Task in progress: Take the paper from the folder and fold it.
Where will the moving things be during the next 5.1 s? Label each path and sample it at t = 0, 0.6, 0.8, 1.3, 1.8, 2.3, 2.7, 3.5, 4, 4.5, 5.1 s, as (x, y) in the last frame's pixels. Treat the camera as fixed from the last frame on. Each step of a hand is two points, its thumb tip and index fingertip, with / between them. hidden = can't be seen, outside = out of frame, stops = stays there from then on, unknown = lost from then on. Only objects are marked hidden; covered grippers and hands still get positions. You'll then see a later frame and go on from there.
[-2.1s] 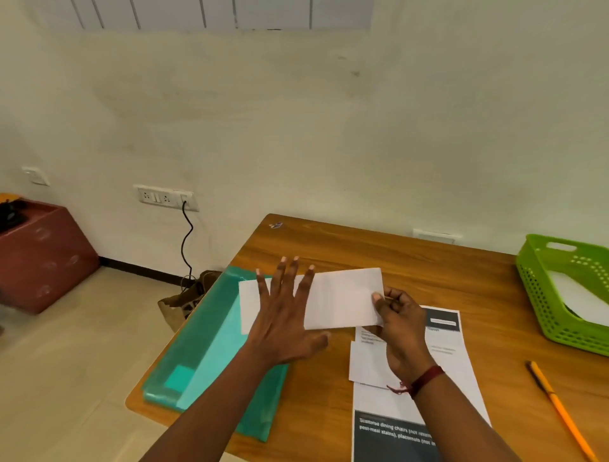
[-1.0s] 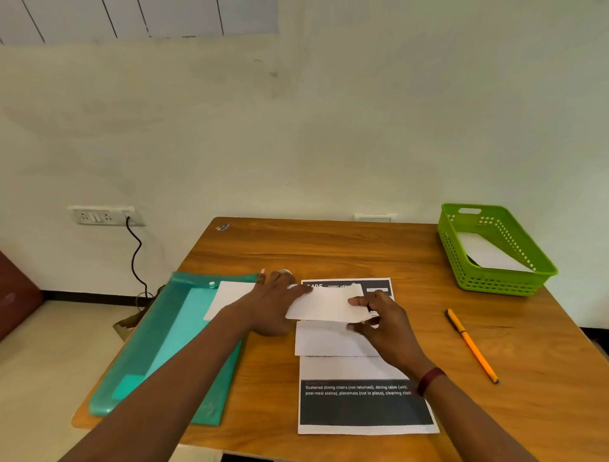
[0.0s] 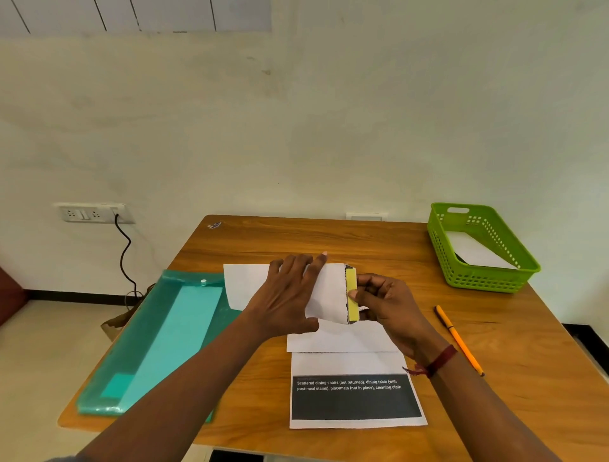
white envelope: (290, 291) (288, 281) (290, 279) (295, 294) (273, 297) (258, 299) (252, 296) (260, 297) (280, 299) (281, 291) (296, 287)
folded white paper: (341, 336) (341, 336) (341, 336) (341, 336) (339, 334) (342, 330) (371, 306) (374, 311) (369, 306) (367, 293) (371, 284)
left hand: (322, 324)/(321, 256) (321, 314)/(315, 253) (318, 311)/(311, 250) (296, 319)/(301, 269) (281, 325)/(285, 263) (267, 326)/(269, 264) (263, 325)/(262, 260) (270, 327)/(277, 260) (287, 328)/(295, 261) (293, 320)/(294, 255) (310, 316)/(307, 250)
right hand: (351, 293)/(342, 280) (335, 286)/(335, 288) (344, 278)/(345, 286) (351, 295)/(354, 293) (350, 332)/(352, 312) (353, 328)/(353, 306) (392, 298)/(389, 294) (386, 293)/(382, 294) (365, 284)/(362, 282) (405, 285)/(407, 282) (396, 274)/(375, 278)

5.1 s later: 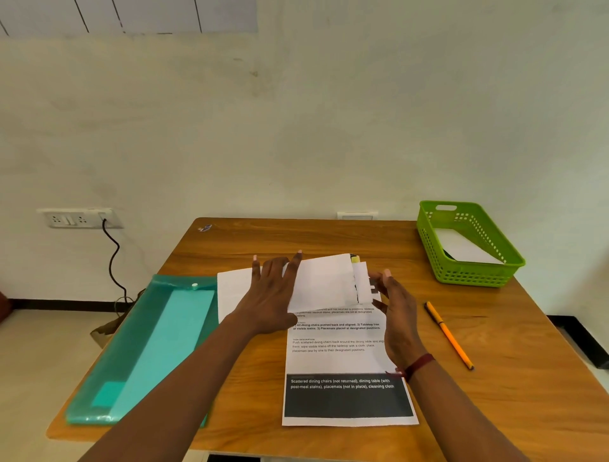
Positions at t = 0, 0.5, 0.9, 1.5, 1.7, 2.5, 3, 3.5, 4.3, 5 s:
white envelope: (288, 288) (304, 284) (310, 273) (318, 274) (325, 282) (343, 261) (354, 290) (337, 327) (334, 331) (332, 329)
left hand: (303, 316)/(298, 251) (314, 315)/(308, 248) (326, 305)/(304, 242) (328, 220)/(328, 222) (330, 214)/(336, 213) (312, 203)/(318, 204) (282, 259)/(280, 263) (276, 315)/(261, 308) (311, 337)/(312, 307) (312, 333)/(306, 305)
right hand: (386, 273)/(366, 276) (378, 271)/(355, 276) (367, 264)/(382, 239) (373, 232)/(368, 218) (372, 223)/(368, 212) (355, 269)/(361, 250) (363, 313)/(354, 294) (336, 354)/(330, 332) (317, 333)/(320, 307) (342, 335)/(361, 302)

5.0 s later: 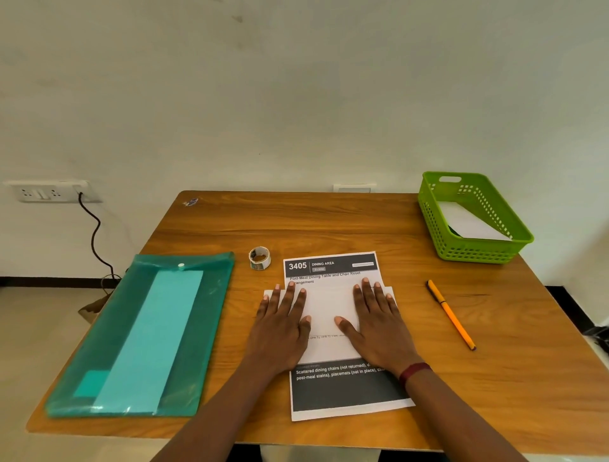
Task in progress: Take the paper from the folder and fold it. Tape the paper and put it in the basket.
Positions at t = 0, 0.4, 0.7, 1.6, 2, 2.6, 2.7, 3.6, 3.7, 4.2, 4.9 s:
small tape roll: (260, 258) (260, 258) (260, 258) (312, 285) (314, 298) stops
left hand: (308, 315)/(301, 285) (274, 283)/(272, 269) (254, 268)/(255, 253) (318, 292)/(317, 289) (317, 309)/(318, 303) (316, 309)/(314, 302) (316, 308)/(315, 301) (321, 306)/(317, 306) (320, 306)/(316, 306) (319, 309)/(315, 308) (310, 299)/(312, 303)
right hand: (340, 318)/(359, 282) (348, 313)/(359, 291) (354, 318)/(360, 306) (331, 295)/(329, 281) (322, 301)/(320, 288) (321, 303)/(321, 298) (322, 302)/(321, 296) (329, 309)/(325, 299) (328, 309)/(324, 299) (331, 298)/(328, 294) (326, 298)/(326, 296)

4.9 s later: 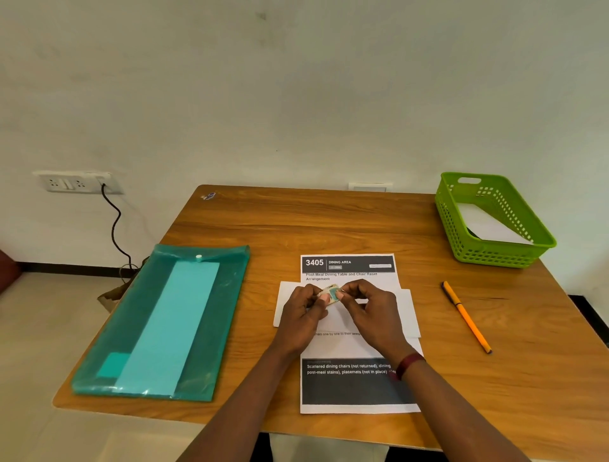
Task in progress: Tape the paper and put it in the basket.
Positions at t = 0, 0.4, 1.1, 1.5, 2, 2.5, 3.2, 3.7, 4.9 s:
small tape roll: (328, 295) (328, 294) (323, 269) (283, 253) stops
small teal piece of tape: hidden (342, 291) (352, 299) (348, 306) (348, 308) (363, 302) (410, 301) (408, 298) (405, 298)
left hand: (325, 295)/(327, 299) (321, 293)/(326, 299) (315, 274)/(316, 271) (278, 259)/(276, 251) (271, 258)/(270, 243) (329, 294)/(333, 275) (401, 320)/(400, 304) (403, 319)/(400, 296) (402, 322)/(400, 304)
right hand: (341, 294)/(341, 292) (348, 292)/(348, 288) (359, 302)/(360, 293) (356, 306)/(355, 301) (362, 307)/(355, 302) (377, 298)/(371, 295) (421, 294)/(413, 294) (414, 293)/(406, 294) (416, 317)/(407, 301)

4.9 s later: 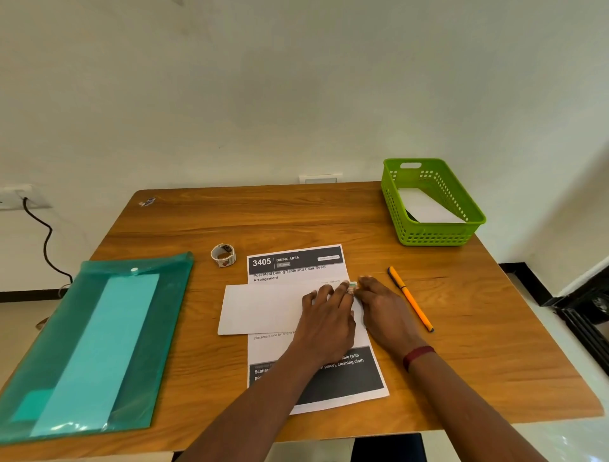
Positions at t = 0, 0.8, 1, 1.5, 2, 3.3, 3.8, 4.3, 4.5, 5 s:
white envelope: (290, 308) (290, 308) (293, 307) (297, 307) (304, 317) (376, 230) (432, 189) (431, 193) (428, 199) (427, 204)
small teal piece of tape: (352, 288) (353, 289) (352, 289) (349, 290) (353, 285) (368, 183) (411, 151) (405, 166) (404, 178) (407, 179)
left hand: (350, 312)/(348, 294) (349, 310)/(349, 294) (325, 298)/(329, 281) (246, 298)/(241, 280) (259, 287)/(248, 293) (351, 243)/(349, 249) (420, 216)/(410, 208) (427, 218)/(421, 210) (424, 217)/(416, 209) (416, 208)/(406, 194)
right hand: (365, 305)/(356, 291) (366, 302)/(363, 294) (355, 301)/(348, 289) (263, 324)/(268, 301) (261, 327)/(268, 305) (390, 259)/(388, 261) (468, 202)/(458, 212) (462, 201)/(461, 213) (456, 201)/(457, 218) (432, 205)/(440, 198)

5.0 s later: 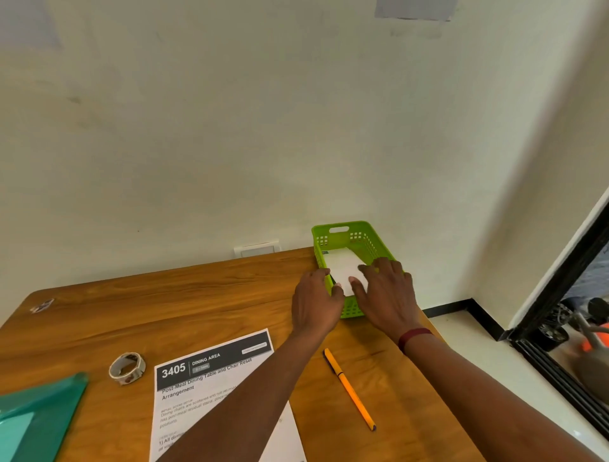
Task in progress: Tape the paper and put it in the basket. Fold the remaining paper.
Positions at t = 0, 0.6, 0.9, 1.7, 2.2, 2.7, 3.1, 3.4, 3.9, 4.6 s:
printed paper sheet: (219, 410) (219, 410) (222, 448) (216, 448) (223, 443) (220, 444) (222, 447) outside outside outside
left hand: (338, 283)/(328, 267) (230, 372)/(220, 335) (188, 417)/(179, 376) (188, 410)/(175, 368) (178, 414)/(181, 337) (179, 415)/(179, 339) (170, 394)/(169, 390) (170, 425)/(185, 385) (188, 429)/(185, 391) (185, 423)/(172, 382)
right hand: (354, 277)/(363, 267) (272, 370)/(285, 326) (225, 444)/(240, 386) (223, 419)/(235, 374) (250, 396)/(233, 329) (247, 399)/(227, 331) (240, 392)/(233, 369) (234, 407)/(229, 379) (212, 427)/(227, 380) (207, 433)/(232, 373)

